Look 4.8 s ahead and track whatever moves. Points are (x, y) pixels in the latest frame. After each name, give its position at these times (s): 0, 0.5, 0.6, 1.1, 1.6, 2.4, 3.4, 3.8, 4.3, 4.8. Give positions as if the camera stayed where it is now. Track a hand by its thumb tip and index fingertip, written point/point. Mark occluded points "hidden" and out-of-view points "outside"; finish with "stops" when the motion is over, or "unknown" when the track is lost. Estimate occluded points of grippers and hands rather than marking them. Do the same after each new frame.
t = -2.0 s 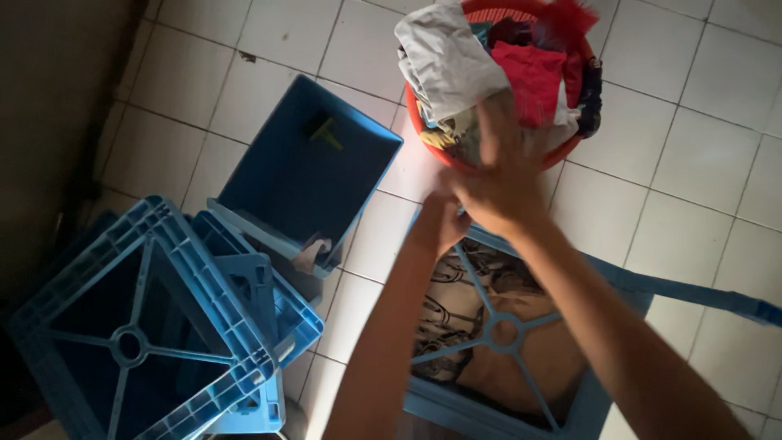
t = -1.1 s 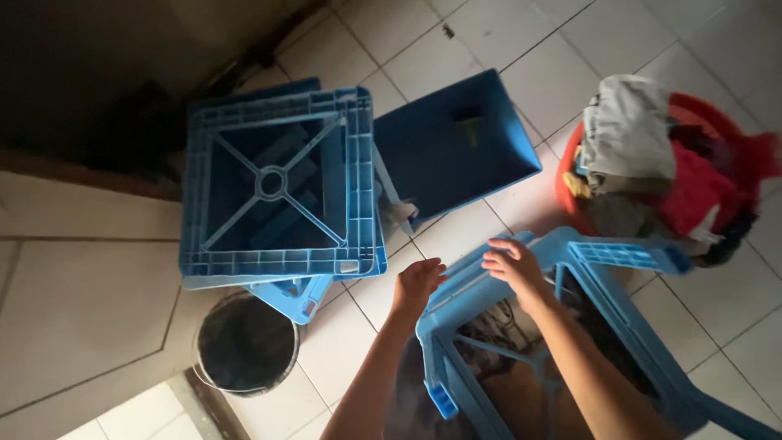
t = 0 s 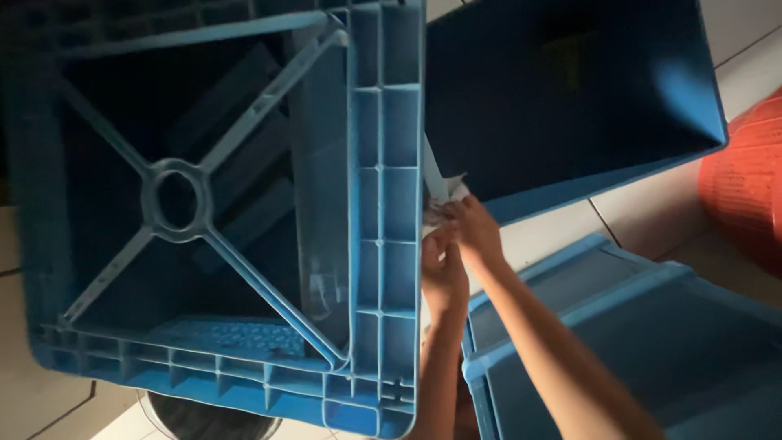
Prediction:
blue plastic drawer: (568, 98) (568, 98) (568, 98) (555, 86) outside hidden hidden hidden hidden outside
crumpled beige rag: (445, 208) (485, 247) (493, 267) (499, 267) (517, 288) (389, 112) stops
small lime-green brush: (567, 59) (567, 59) (567, 59) (567, 59) outside hidden hidden hidden hidden (5, 261)
left hand: (451, 241)/(453, 227) (478, 245)/(474, 230) (509, 261)/(490, 245) (520, 259)/(506, 248) (504, 292)/(489, 257) unknown
right hand: (445, 226)/(446, 209) (498, 272)/(499, 275) (506, 251)/(501, 259) (508, 194)/(510, 206) (687, 65)/(697, 32) outside unknown

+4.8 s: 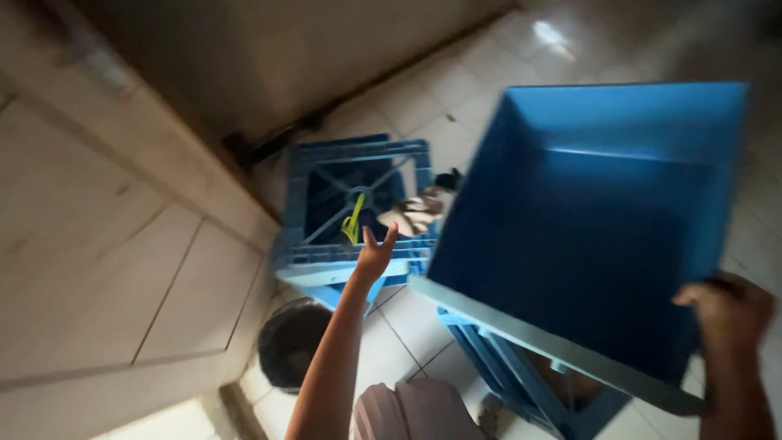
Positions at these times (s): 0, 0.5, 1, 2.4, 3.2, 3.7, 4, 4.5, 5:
blue plastic drawer: (593, 238) (609, 228) (702, 269) (638, 342) (597, 301) (622, 329) stops
left hand: (400, 231)/(367, 228) (467, 252)/(475, 229) (564, 310)/(565, 280) outside/(578, 425) (555, 390)/(534, 364) (598, 374)/(541, 360) (607, 419)/(545, 385) outside/(431, 435) (367, 389)/(365, 362)
right hand: (675, 300)/(686, 305) (712, 300)/(713, 291) outside (718, 314)/(735, 310) (684, 282)/(693, 279) (682, 305)/(673, 282) (638, 353)/(617, 347) (523, 387)/(508, 384) (458, 315)/(451, 316)

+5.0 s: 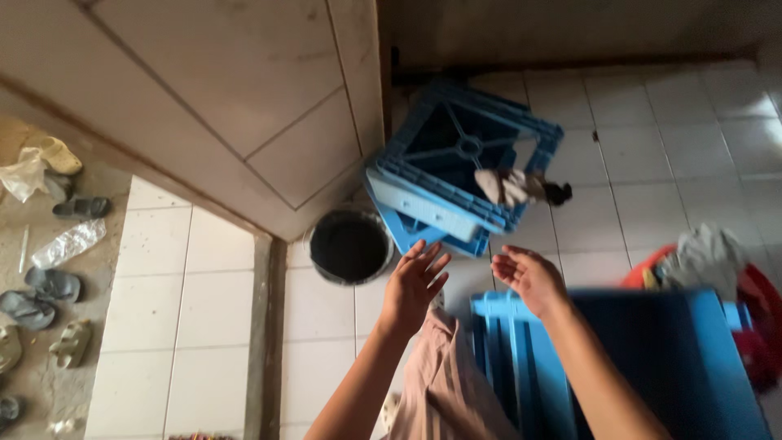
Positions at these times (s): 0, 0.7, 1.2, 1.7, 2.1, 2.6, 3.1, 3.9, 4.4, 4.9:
blue plastic support post: hidden hidden hidden (438, 166) (479, 192) (545, 238) (600, 348) (562, 362) (544, 345) (547, 341)
left hand: (418, 259)/(423, 240) (415, 169)/(418, 167) (408, 178)/(411, 177) (410, 179)/(413, 178) (428, 174)/(427, 168) (486, 204)/(489, 193) (515, 300)/(516, 289) (521, 327)/(523, 319) (520, 331)/(522, 324) (516, 352)/(520, 341)
right hand: (514, 252)/(505, 250) (434, 189)/(438, 177) (436, 182)/(439, 180) (442, 178)/(460, 181) (501, 223)/(510, 203) (566, 280)/(591, 257) (624, 368)/(631, 360) (563, 379)/(576, 384) (552, 350)/(562, 338) (562, 343)/(563, 330)

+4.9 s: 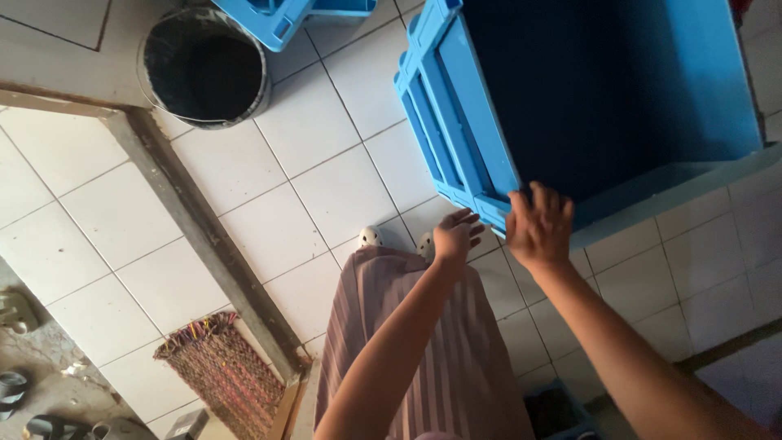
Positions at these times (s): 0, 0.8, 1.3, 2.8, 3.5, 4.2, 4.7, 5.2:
blue plastic support post: (495, 213) (506, 221) (502, 218) (498, 222) (475, 215) (475, 227) (475, 229) (473, 222)
left hand: (465, 228)/(468, 212) (495, 212)/(499, 226) (492, 208)/(498, 220) (442, 231)/(449, 206) (447, 224)/(450, 204) (448, 227)/(457, 208) (487, 258)/(494, 228) (484, 256)/(486, 227)
right hand: (516, 209)/(514, 191) (502, 226)/(524, 205) (508, 248)/(522, 228) (510, 236)/(511, 233) (491, 219)/(496, 218) (486, 208)/(496, 207) (501, 216)/(506, 212) (504, 213)/(495, 230)

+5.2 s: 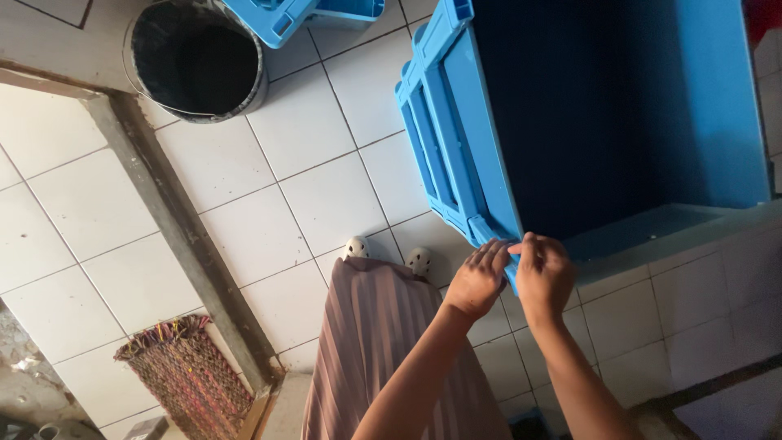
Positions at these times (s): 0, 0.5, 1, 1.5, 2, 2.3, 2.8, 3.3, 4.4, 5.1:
blue plastic support post: (492, 240) (492, 237) (507, 249) (493, 227) (483, 230) (487, 234) (490, 233) (487, 222) (496, 226) (513, 226)
left hand: (500, 275)/(505, 245) (503, 265)/(506, 242) (507, 270)/(503, 227) (492, 261)/(499, 230) (489, 254)/(497, 236) (461, 236)/(477, 219) (486, 256)/(492, 216) (487, 230)/(487, 205) (460, 189)/(469, 172) (488, 204)/(475, 173)
right hand: (529, 234)/(516, 250) (531, 229)/(525, 244) (538, 206)/(543, 216) (531, 207)/(523, 236) (524, 221)/(520, 236) (517, 217)/(518, 219) (502, 225)/(518, 232) (495, 210)/(549, 169) (529, 197)/(614, 174) (614, 197)/(693, 208)

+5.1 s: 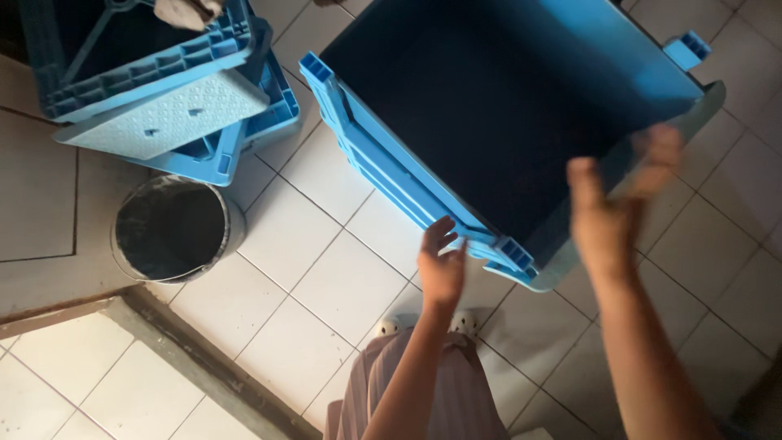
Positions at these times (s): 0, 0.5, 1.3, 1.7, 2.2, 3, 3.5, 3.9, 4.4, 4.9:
blue plastic drawer: (507, 110) (502, 109) (416, 204) stops
left hand: (470, 240)/(446, 217) (527, 265)/(470, 203) (715, 228)/(653, 174) outside outside outside outside outside outside outside
right hand: (581, 178)/(671, 149) (568, 225)/(582, 214) (741, 244)/(674, 226) outside outside outside outside outside outside outside

